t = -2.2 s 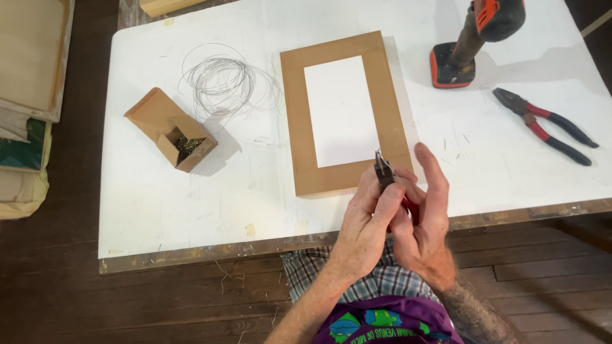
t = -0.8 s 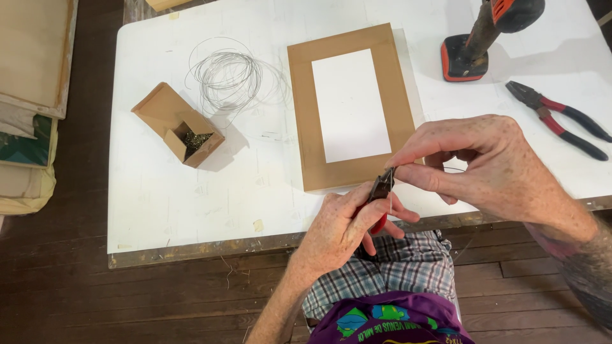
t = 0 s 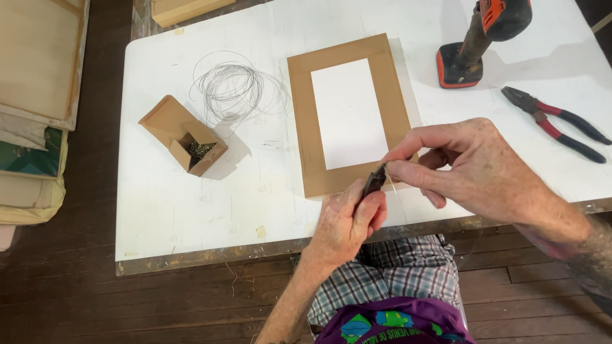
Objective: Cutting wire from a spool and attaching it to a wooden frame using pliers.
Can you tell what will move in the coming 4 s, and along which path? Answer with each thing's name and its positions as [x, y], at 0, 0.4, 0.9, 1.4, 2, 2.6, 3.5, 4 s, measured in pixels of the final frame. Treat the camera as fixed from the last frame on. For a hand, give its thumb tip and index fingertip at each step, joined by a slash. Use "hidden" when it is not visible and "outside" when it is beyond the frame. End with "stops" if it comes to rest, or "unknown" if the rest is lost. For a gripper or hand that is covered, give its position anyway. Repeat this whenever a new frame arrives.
small red-handled pliers: [373, 186] [368, 184] [367, 187] [374, 204] [381, 203] [387, 213] [380, 204] [384, 197]
cut length of wire: [393, 184] [437, 165] [398, 163] [460, 181] [494, 233] [428, 197] [410, 193] [405, 189]
left hand: [377, 193]/[376, 214] [374, 191]/[377, 213] [371, 196]/[372, 217] [377, 212]/[376, 228] [386, 213]/[381, 225] [393, 221]/[389, 236] [384, 208]/[368, 219] [386, 199]/[387, 234]
right hand: [390, 168]/[390, 179] [399, 217]/[391, 145] [409, 176]/[411, 163] [434, 161]/[421, 144] [439, 186]/[416, 170] [444, 198]/[428, 176] [419, 200]/[413, 189] [413, 195]/[410, 172]

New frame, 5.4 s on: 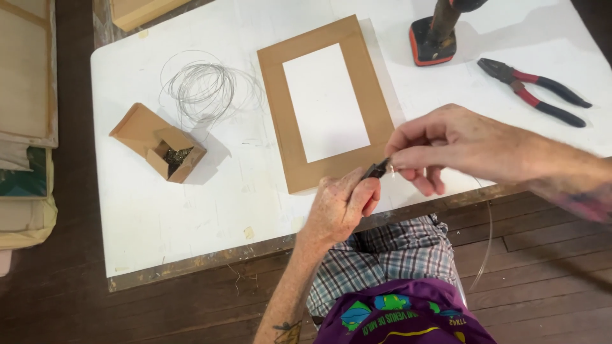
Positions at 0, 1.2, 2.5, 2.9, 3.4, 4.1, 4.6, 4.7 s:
cut length of wire: [489, 210] [522, 243] [511, 215] [528, 246] [396, 169] [451, 193] [491, 211] [485, 202]
right hand: [397, 163]/[393, 178] [408, 163]/[397, 147] [401, 158]/[396, 174] [417, 154]/[397, 144] [403, 174]/[396, 182] [389, 158]/[385, 154] [392, 161]/[388, 168] [392, 162]/[385, 174]

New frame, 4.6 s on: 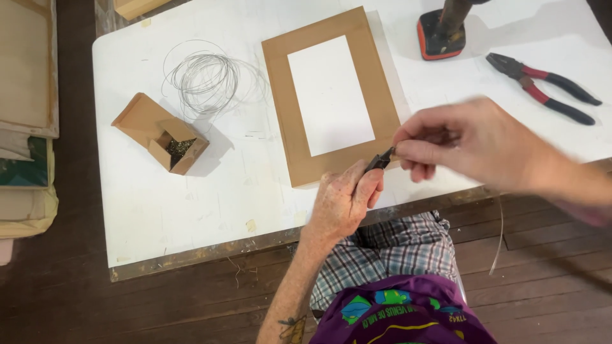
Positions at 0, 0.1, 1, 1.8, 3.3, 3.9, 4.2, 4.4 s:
small red-handled pliers: [377, 164] [372, 165] [406, 173] [415, 192] [402, 178] [396, 177] stops
cut length of wire: [500, 205] [494, 196] [438, 118] [386, 174] [329, 87] [339, 81] [353, 77] [343, 72]
left hand: [373, 175]/[375, 195] [369, 174]/[374, 190] [354, 160]/[380, 162] [379, 171]/[381, 168] [384, 167]/[385, 152] [381, 167]/[378, 152] [382, 165]/[379, 150] [385, 163]/[380, 142]
right hand: [400, 154]/[395, 162] [400, 155]/[392, 168] [401, 170]/[389, 185] [417, 205]/[394, 219] [397, 185]/[415, 191] [392, 187]/[402, 178] [384, 180]/[397, 177] [383, 175]/[397, 188]

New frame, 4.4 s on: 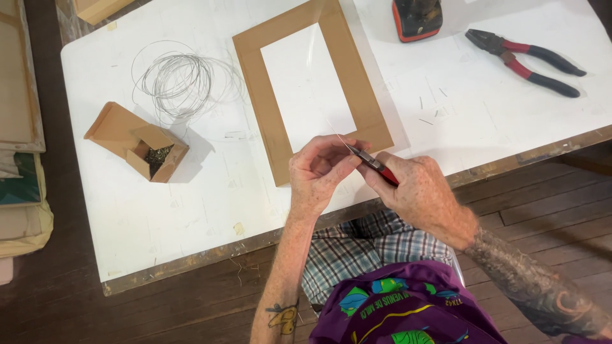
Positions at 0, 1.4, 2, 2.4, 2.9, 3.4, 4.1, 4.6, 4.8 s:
small red-handled pliers: [379, 167] [421, 154] [457, 128] [480, 87] [498, 87] [462, 109] stops
large black and red pliers: [514, 54] [514, 54] [514, 54] [514, 54] [514, 54] [531, 47] [446, 134] [458, 179] [417, 185]
cut length of wire: [312, 67] [290, 95] [300, 106] [332, 85] [327, 73] [330, 99] [528, 89] [446, 148] [462, 121]
left hand: [362, 160]/[355, 138] [364, 159]/[362, 151] [374, 155]/[375, 148] [370, 162]/[376, 158] [356, 156]/[362, 149] [359, 170]/[370, 153] [383, 199]/[379, 182] [350, 170]/[350, 169] [358, 166]/[355, 165]
right hand: [364, 170]/[380, 182] [368, 162]/[379, 154] [403, 152]/[404, 155] [444, 111]/[451, 119] [461, 107]/[484, 84] [518, 60]/[544, 46] [385, 151]/[413, 145] [416, 176]/[402, 176] [397, 184]/[395, 171]

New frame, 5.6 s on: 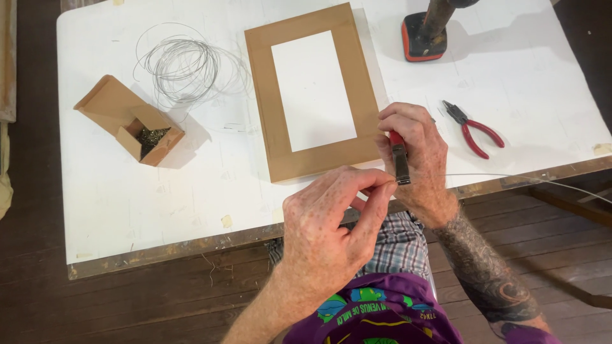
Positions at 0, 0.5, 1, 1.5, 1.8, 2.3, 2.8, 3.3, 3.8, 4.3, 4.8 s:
large black and red pliers: [400, 158] [401, 159] [416, 170] [415, 174] [408, 170] [410, 181] [405, 172] [405, 175] [392, 169] [397, 167] [383, 160]
cut length of wire: [507, 176] [512, 197] [517, 216] [523, 213] [523, 207] [530, 205] [534, 198] [540, 192] [534, 178] [534, 185] [525, 105]
left hand: [388, 184]/[388, 186] [388, 190]/[390, 193] [407, 206]/[403, 209] [410, 206]/[409, 212] [406, 205]/[407, 202] [405, 206]/[411, 206] [401, 194]/[411, 204] [405, 206]/[412, 212] [394, 190]/[396, 193] [397, 189]/[402, 186] [375, 149]/[377, 164]
right hand: [383, 132]/[384, 124] [385, 131]/[381, 121] [391, 144]/[397, 137] [392, 146]/[389, 149] [388, 160]/[379, 140] [374, 148]/[383, 156] [382, 162]/[370, 137] [375, 153]/[372, 154] [367, 160]/[355, 133] [381, 145]/[369, 138] [354, 159]/[366, 148]

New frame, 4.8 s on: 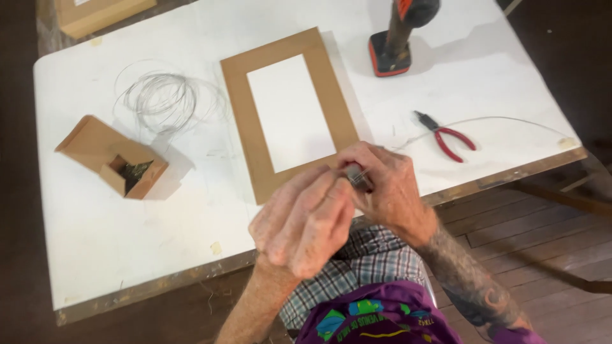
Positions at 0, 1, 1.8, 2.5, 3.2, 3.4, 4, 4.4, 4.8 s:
large black and red pliers: [357, 178] [432, 83] stops
cut length of wire: [473, 119] [319, 158] [245, 169] [254, 180] [326, 126] [328, 124] [334, 117] [330, 113] [331, 114]
left hand: [341, 172]/[343, 187] [277, 176]/[288, 181] [230, 186]/[226, 180] [242, 186]/[241, 178] [241, 191]/[243, 182] [243, 192]/[246, 180] [259, 204]/[247, 184] [257, 205]/[242, 183] [257, 203]/[240, 182]
right hand: [329, 179]/[340, 167] [380, 127]/[355, 135] [274, 167]/[261, 167] [277, 180]/[270, 182] [277, 180]/[271, 184] [277, 179]/[270, 184] [282, 177]/[276, 180] [287, 175]/[284, 176] [288, 176]/[285, 177]

